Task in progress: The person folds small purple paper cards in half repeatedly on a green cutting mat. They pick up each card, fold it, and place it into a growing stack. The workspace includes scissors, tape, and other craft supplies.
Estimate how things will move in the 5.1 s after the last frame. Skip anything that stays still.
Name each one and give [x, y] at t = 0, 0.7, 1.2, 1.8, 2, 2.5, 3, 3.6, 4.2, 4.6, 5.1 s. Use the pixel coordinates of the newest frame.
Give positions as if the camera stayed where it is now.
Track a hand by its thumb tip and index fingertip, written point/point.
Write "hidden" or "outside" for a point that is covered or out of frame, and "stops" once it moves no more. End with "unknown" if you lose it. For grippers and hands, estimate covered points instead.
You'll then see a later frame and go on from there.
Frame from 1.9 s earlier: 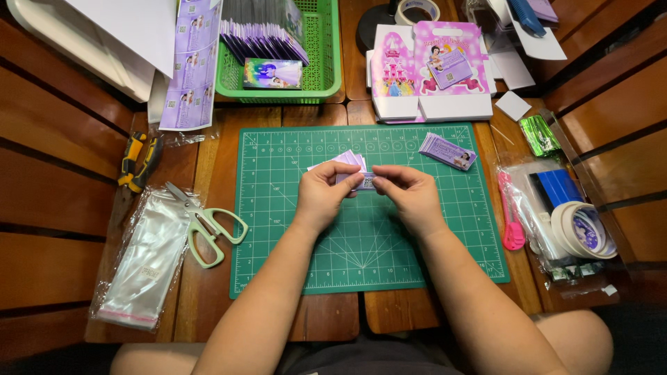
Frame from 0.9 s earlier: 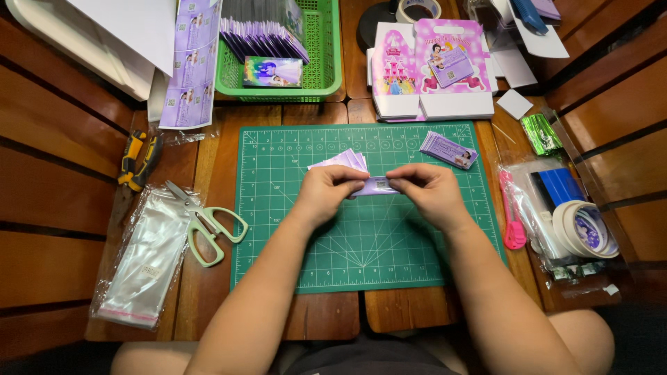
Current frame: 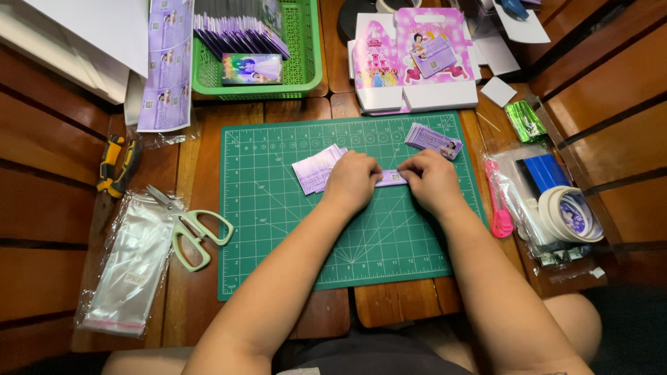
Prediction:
small purple printed card: [388, 178] [387, 180] [388, 181] [396, 182] [392, 180] [386, 179] [383, 177] [400, 147] [427, 140] [433, 142] [433, 142]
small purple printed card: [316, 168] [316, 168] [316, 168] [316, 168] [316, 168] [316, 168] [316, 168] [307, 171] [301, 171] [319, 158] [342, 164]
left hand: [379, 178]/[376, 174] [377, 188]/[386, 174] [375, 188]/[387, 174] [393, 184]/[388, 174] [379, 190]/[384, 174] [370, 184]/[385, 161] [321, 179]/[301, 156] [307, 171]/[300, 164] [301, 168]/[292, 155] [318, 154]/[314, 151] [350, 162]/[350, 154]
right hand: [403, 174]/[401, 169] [390, 181]/[397, 171] [406, 184]/[399, 169] [409, 184]/[400, 170] [409, 184]/[400, 170] [404, 193]/[394, 179] [392, 184]/[390, 174] [408, 147]/[402, 142] [437, 137]/[434, 131] [370, 161]/[372, 138] [366, 165]/[360, 156]

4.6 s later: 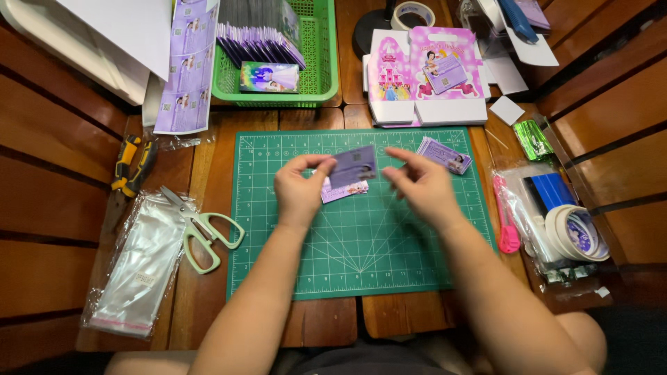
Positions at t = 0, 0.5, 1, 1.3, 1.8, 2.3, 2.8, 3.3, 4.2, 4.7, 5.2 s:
small purple printed card: [351, 167] [368, 173] [368, 173] [366, 177] [368, 179] [367, 179] [372, 182] [381, 184] [398, 188] stops
left hand: [334, 162]/[330, 159] [365, 171]/[365, 164] [367, 173]/[355, 151] [367, 175]/[363, 163] [363, 171]/[358, 165] [359, 171]/[356, 165] [363, 174]/[360, 168] [371, 180]/[368, 170] [388, 187]/[388, 184] [394, 187]/[396, 191] [396, 201]/[393, 187]
right hand: [385, 172]/[387, 149] [380, 175]/[375, 166] [375, 179]/[382, 155] [377, 176]/[380, 161] [378, 174]/[380, 162] [380, 176]/[382, 163] [382, 180]/[384, 168] [392, 179]/[393, 169] [412, 185]/[410, 177] [415, 186]/[408, 183] [400, 193]/[405, 183]

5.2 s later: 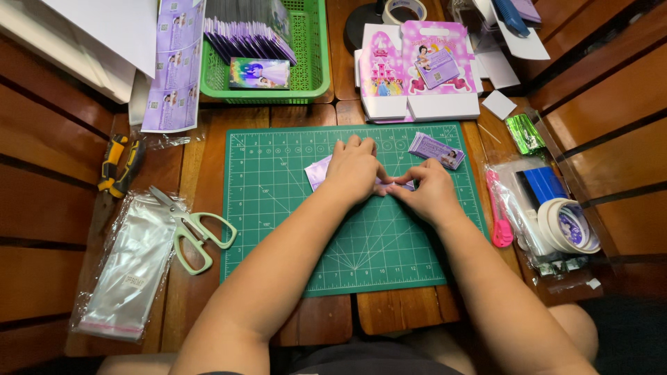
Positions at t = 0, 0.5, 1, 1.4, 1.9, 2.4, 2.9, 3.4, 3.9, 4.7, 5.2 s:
small purple printed card: [391, 186] [392, 187] [396, 187] [392, 186] [388, 186] [388, 173] [437, 141] [434, 151] stops
small purple printed card: [320, 172] [320, 172] [320, 172] [320, 172] [320, 172] [320, 172] [320, 172] [320, 172] [324, 175] [340, 173] [361, 164]
left hand: [389, 196]/[386, 182] [384, 195]/[387, 181] [394, 190]/[387, 184] [376, 195]/[383, 186] [336, 157]/[334, 124] [299, 169]/[314, 149] [292, 185]/[306, 177] [310, 181]/[305, 164] [330, 193]/[306, 166] [354, 175]/[352, 160] [367, 175]/[361, 165]
right hand: [392, 188]/[398, 179] [413, 192]/[402, 181] [411, 193]/[401, 181] [413, 191]/[401, 181] [393, 198]/[393, 181] [396, 176]/[395, 174] [444, 137]/[443, 134] [443, 150]/[441, 143] [344, 182]/[339, 160] [373, 170]/[377, 161] [376, 177]/[377, 156]

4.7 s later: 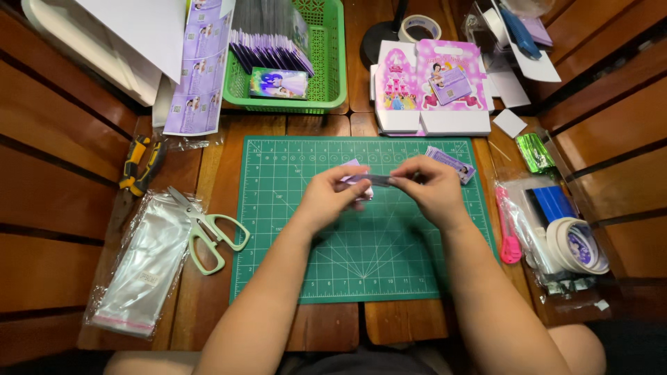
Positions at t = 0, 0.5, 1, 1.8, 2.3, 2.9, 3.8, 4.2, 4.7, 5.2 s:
small purple printed card: [369, 179] [385, 172] [383, 172] [382, 186] [381, 183] [386, 184] [403, 198] stops
left hand: [369, 184]/[368, 169] [383, 184]/[377, 175] [377, 182]/[366, 149] [374, 181]/[372, 171] [373, 178]/[371, 170] [377, 180]/[374, 170] [390, 198]/[387, 193] [391, 199]/[395, 196] [392, 205]/[395, 199] [393, 205]/[394, 199]
right hand: [388, 179]/[393, 171] [391, 187]/[392, 167] [390, 184]/[399, 157] [387, 184]/[390, 173] [387, 183]/[392, 167] [392, 183]/[396, 173] [415, 195]/[411, 187] [412, 199]/[408, 194] [401, 206]/[406, 197] [421, 203]/[408, 194]

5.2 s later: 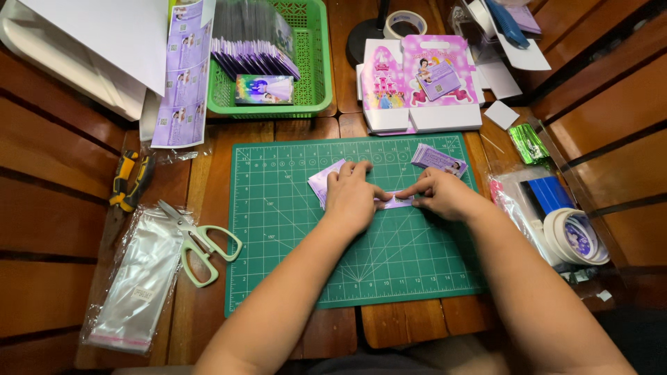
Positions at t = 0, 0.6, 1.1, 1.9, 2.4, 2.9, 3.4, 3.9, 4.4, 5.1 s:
small purple printed card: [392, 200] [400, 200] [392, 200] [386, 188] [411, 163] [435, 158] [442, 162] stops
small purple printed card: [324, 180] [324, 180] [324, 180] [324, 180] [309, 182] [307, 177] [317, 183] [346, 196] [348, 196] [342, 202]
left hand: [385, 205]/[386, 200] [396, 206]/[390, 198] [379, 210]/[385, 190] [334, 196]/[314, 172] [312, 180]/[307, 178] [311, 179]/[306, 179] [326, 181]/[324, 178] [352, 199]/[348, 180] [359, 194]/[349, 168] [358, 193]/[355, 177]
right hand: [415, 202]/[401, 193] [415, 204]/[402, 194] [414, 207]/[399, 199] [397, 198]/[393, 190] [422, 165]/[413, 160] [450, 154]/[447, 147] [391, 171]/[391, 145] [367, 194]/[363, 184] [367, 189]/[366, 181] [367, 187]/[367, 176]

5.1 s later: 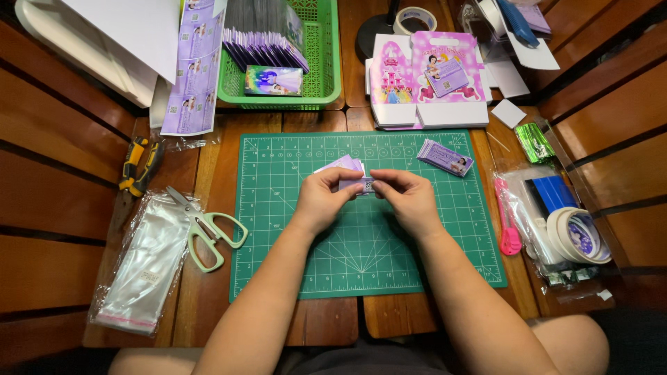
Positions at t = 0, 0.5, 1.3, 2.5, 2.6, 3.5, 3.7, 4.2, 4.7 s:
small purple printed card: [357, 185] [361, 185] [371, 186] [398, 192] [398, 192] [395, 195] [398, 194] [402, 193] [395, 194]
left hand: [364, 187]/[362, 171] [360, 181]/[359, 169] [363, 182]/[362, 172] [391, 191]/[389, 187] [392, 193]/[393, 186] [391, 201]/[393, 188] [392, 201]/[393, 189] [400, 200]/[395, 189] [383, 202]/[387, 179]
right hand: [374, 182]/[373, 170] [375, 182]/[378, 167] [383, 180]/[383, 171] [411, 187]/[408, 181] [412, 189]/[408, 185] [413, 199]/[409, 187] [420, 198]/[407, 186] [420, 199]/[408, 187] [418, 201]/[403, 190]

